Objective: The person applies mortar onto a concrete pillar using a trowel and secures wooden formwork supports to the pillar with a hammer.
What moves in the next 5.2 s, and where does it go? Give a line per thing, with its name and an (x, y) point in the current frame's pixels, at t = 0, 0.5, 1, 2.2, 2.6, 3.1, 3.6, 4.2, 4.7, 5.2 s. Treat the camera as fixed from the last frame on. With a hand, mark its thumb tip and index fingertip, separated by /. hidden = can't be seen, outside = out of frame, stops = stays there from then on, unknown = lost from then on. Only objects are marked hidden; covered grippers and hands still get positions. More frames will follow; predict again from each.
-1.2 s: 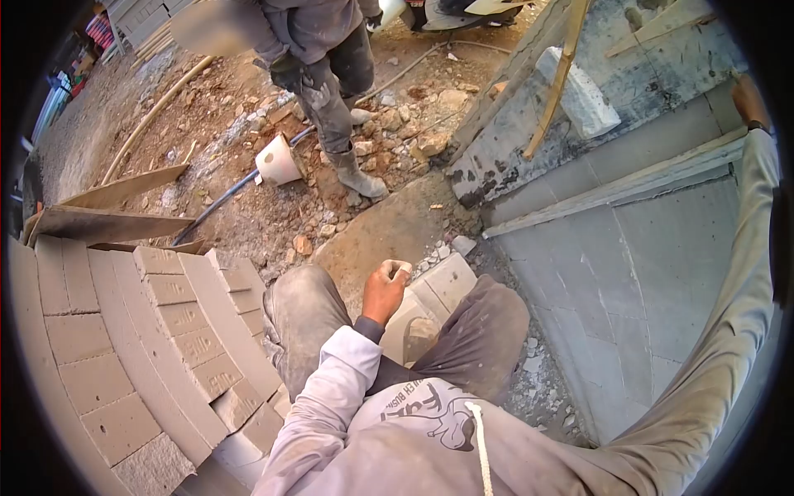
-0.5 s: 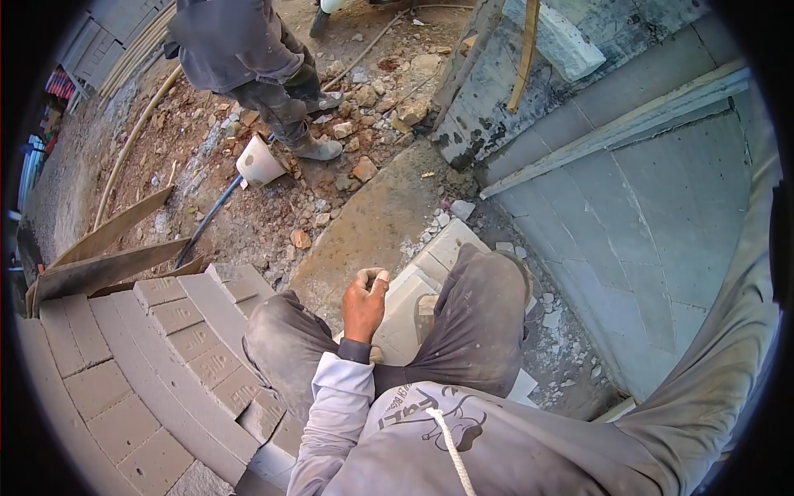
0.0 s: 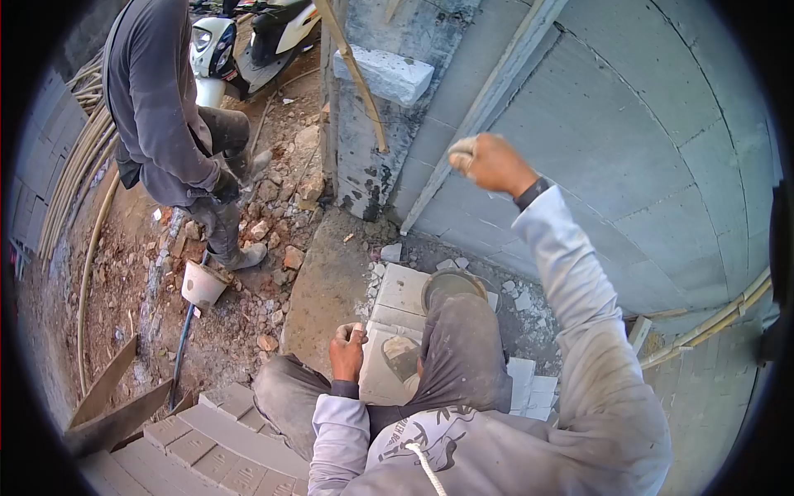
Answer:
left hand: (358, 326)/(360, 329) (398, 339)/(398, 343) (415, 336)/(415, 342) (404, 332)/(406, 335) (399, 331)/(401, 335) (389, 331)/(390, 333) (384, 329)/(386, 331) (346, 323)/(348, 325) (332, 327)/(335, 330) (334, 326)/(337, 331)
right hand: (452, 158)/(454, 154) (461, 268)/(460, 261) (490, 269)/(487, 257) (467, 267)/(468, 268) (457, 268)/(459, 271) (443, 265)/(446, 266) (440, 259)/(441, 262) outside outside outside

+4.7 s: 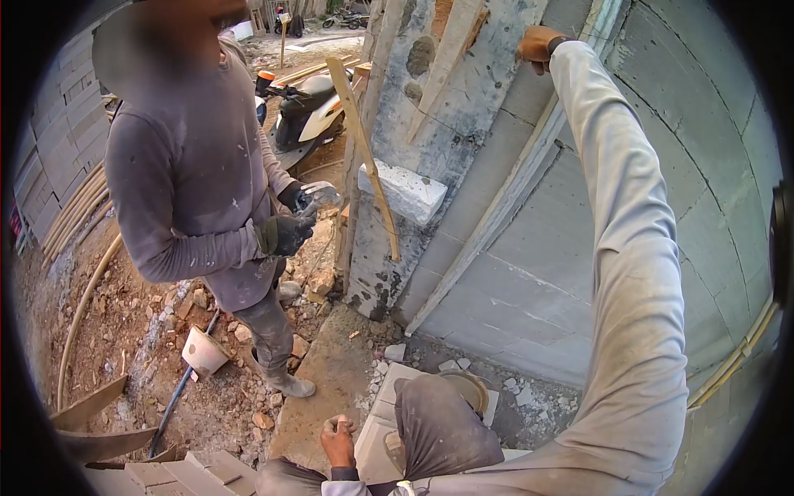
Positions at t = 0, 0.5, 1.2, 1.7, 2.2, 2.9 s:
left hand: (341, 418)/(343, 421) (342, 417)/(344, 422) (342, 411)/(344, 414) (345, 410)/(349, 413) (344, 416)/(346, 418) (380, 476)/(384, 477)
right hand: (524, 56)/(534, 70) (523, 25)/(536, 40) (492, 234)/(485, 230) (401, 376)/(397, 370) (404, 375)/(409, 372) (446, 394)/(450, 395)

